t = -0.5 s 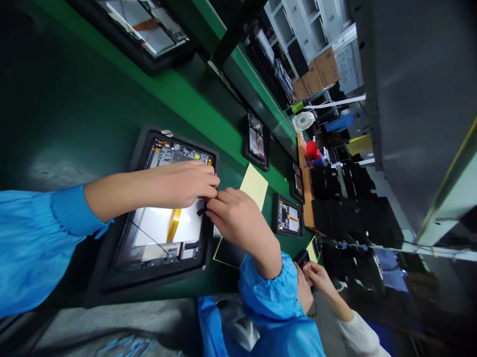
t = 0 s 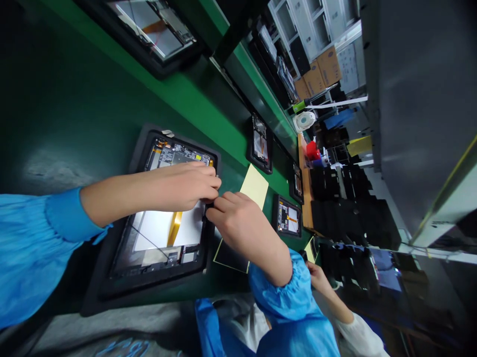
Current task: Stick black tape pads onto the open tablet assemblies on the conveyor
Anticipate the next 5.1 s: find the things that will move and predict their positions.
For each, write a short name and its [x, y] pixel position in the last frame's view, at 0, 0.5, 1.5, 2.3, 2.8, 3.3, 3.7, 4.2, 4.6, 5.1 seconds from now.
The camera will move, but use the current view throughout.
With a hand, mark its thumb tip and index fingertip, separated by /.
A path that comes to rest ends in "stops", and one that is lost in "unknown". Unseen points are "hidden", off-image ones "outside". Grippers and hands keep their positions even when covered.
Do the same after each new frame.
left hand: [195, 191]/[199, 204] [196, 191]/[199, 204] [194, 189]/[198, 204] [193, 190]/[200, 204] [197, 188]/[198, 203] [195, 189]/[200, 204] [198, 188]/[200, 202] [205, 195]/[202, 205] stops
right hand: [212, 214]/[212, 223] [206, 209]/[209, 216] [208, 209]/[208, 216] [206, 210]/[205, 213] [205, 208]/[205, 205] [197, 241]/[197, 226] [194, 253]/[196, 232] [213, 223]/[206, 219] [209, 220]/[201, 223] [209, 217]/[200, 219]

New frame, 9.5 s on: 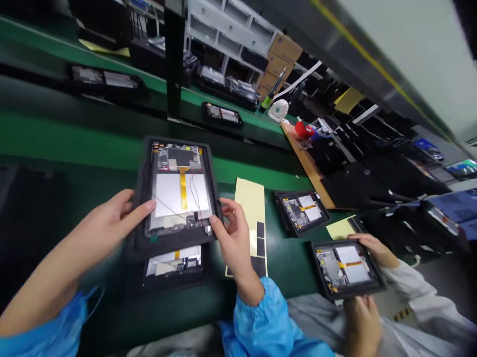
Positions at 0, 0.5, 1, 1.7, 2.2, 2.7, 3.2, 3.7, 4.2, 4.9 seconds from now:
open tablet assembly in black tray: [179, 190] [176, 220] stops
black rectangular tape pad: [261, 229] [261, 229] [261, 229] [261, 229] [261, 229] [261, 229] [256, 241] [253, 244] [262, 244] [242, 274]
left hand: [153, 200]/[143, 207] [162, 277]/[157, 266] [177, 260]/[185, 260] [171, 262]/[186, 263] unknown
right hand: [211, 217]/[214, 202] [198, 263]/[209, 267] [209, 253]/[211, 267] [204, 254]/[201, 254] [200, 258]/[195, 253] [258, 223]/[253, 223] [256, 233]/[252, 236] [254, 236]/[247, 237] [257, 240]/[254, 241] [273, 278]/[271, 282]

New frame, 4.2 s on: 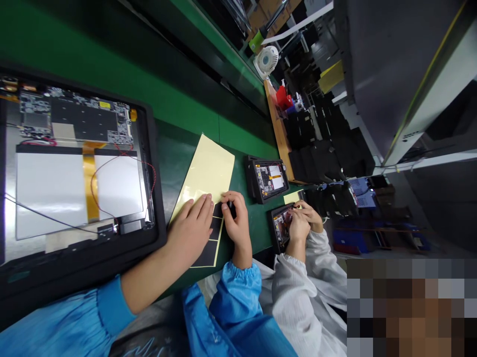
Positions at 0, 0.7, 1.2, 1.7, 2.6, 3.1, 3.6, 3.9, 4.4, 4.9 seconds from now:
black rectangular tape pad: [230, 208] [204, 248] [137, 350] outside outside outside hidden hidden hidden hidden
right hand: [224, 203]/[221, 205] [243, 245]/[241, 251] [157, 273]/[163, 286] [121, 246]/[128, 244] [142, 234]/[154, 197] [149, 264]/[148, 216] [143, 258]/[136, 221] [147, 258]/[141, 221] [152, 258]/[144, 221] [154, 258]/[144, 220]

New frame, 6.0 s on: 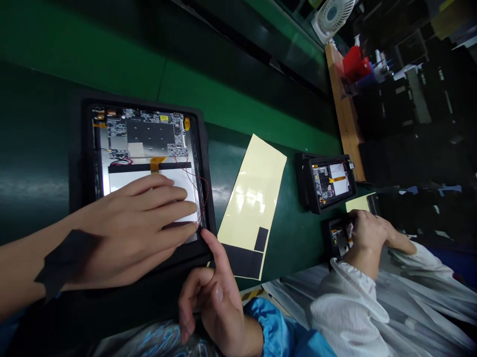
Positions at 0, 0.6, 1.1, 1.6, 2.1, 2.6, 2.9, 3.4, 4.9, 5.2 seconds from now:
black rectangular tape pad: [69, 261] [105, 231] [81, 250] [112, 222] [120, 209] [119, 213] [119, 216] [124, 209] [183, 206] [184, 201]
left hand: [185, 235]/[191, 229] [192, 214]/[200, 228] [185, 225]/[196, 229] [191, 211]/[199, 221] [200, 191]/[205, 191] unknown
right hand: [215, 282]/[196, 230] [218, 270]/[198, 225] [222, 262]/[199, 221] [221, 264]/[199, 223] [221, 263]/[196, 223] [221, 260]/[195, 223] [223, 260]/[195, 224] [211, 255]/[202, 231] [200, 230]/[195, 241] [203, 226]/[196, 240]

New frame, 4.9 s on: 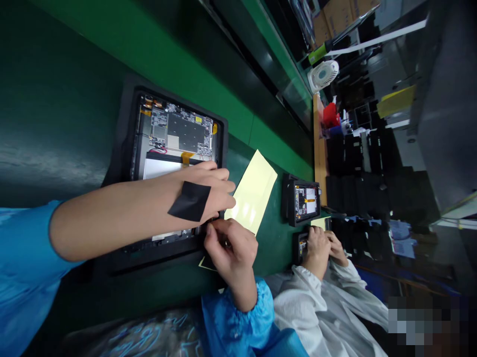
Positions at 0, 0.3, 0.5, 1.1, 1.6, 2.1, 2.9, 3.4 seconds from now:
black rectangular tape pad: [190, 201] [194, 197] [191, 195] [190, 195] [156, 197] [107, 235] [128, 248] [172, 355]
left hand: [218, 204]/[211, 207] [223, 205]/[211, 205] [225, 209]/[212, 207] [225, 208]/[209, 206] [213, 198]/[210, 214] [195, 228]/[204, 224] [192, 237]/[209, 231] unknown
right hand: [211, 225]/[206, 234] [213, 223]/[208, 233] [213, 228]/[205, 235] [215, 220]/[212, 235] [214, 220]/[216, 233] [224, 220]/[227, 224] [225, 233]/[219, 221] [168, 314]/[167, 328]

